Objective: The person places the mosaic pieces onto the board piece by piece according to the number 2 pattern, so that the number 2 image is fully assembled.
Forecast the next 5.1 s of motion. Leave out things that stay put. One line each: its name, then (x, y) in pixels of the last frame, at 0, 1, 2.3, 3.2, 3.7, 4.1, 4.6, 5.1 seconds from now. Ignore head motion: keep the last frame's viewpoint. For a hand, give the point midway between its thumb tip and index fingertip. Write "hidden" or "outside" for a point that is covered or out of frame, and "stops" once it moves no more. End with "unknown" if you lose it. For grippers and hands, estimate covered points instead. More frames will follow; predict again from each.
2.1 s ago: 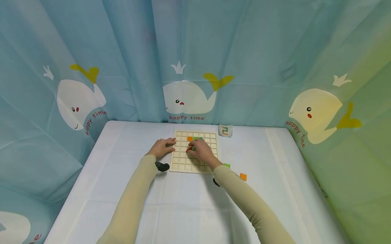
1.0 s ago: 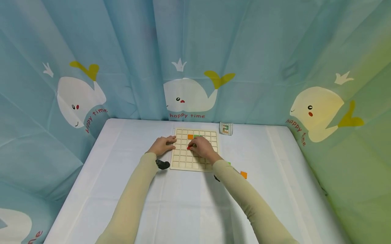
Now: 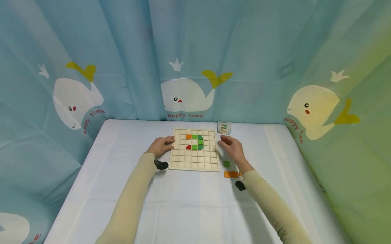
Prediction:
light green square mosaic piece: (227, 163) (227, 163) (228, 156) (189, 152) stops
right hand: (227, 139) (237, 160) (236, 156) (198, 153) (196, 154) (196, 154) (209, 148) (243, 149)

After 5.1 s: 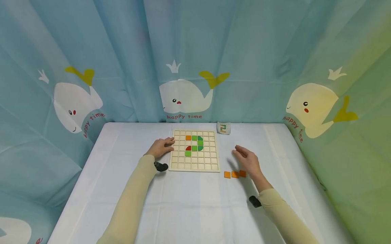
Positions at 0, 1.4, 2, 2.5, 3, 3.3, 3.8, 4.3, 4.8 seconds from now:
orange square mosaic piece: (243, 174) (243, 174) (243, 174) (243, 173) (244, 166) (241, 153) (207, 149) (189, 160) (188, 160)
right hand: (242, 149) (251, 174) (251, 174) (251, 173) (253, 166) (249, 153) (215, 150) (196, 160) (195, 160)

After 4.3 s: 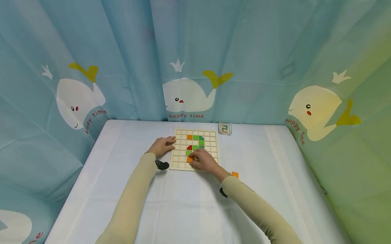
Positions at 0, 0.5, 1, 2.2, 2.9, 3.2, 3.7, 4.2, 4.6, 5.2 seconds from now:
orange square mosaic piece: (235, 175) (235, 175) (235, 175) (235, 175) (235, 175) (235, 175) (236, 174) (232, 157) (202, 157) (196, 159)
right hand: (197, 160) (196, 159) (206, 154) (247, 167) (245, 175) (245, 176) (244, 174) (240, 158) (211, 157) (203, 160)

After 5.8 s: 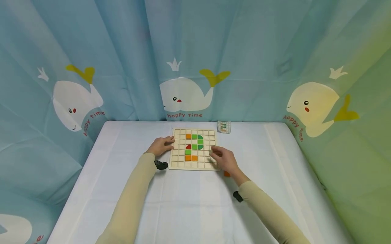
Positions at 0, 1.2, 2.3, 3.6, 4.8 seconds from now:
orange square mosaic piece: (227, 174) (227, 174) (227, 174) (226, 157) (203, 159)
right hand: (218, 151) (240, 161) (237, 172) (233, 157) (210, 159)

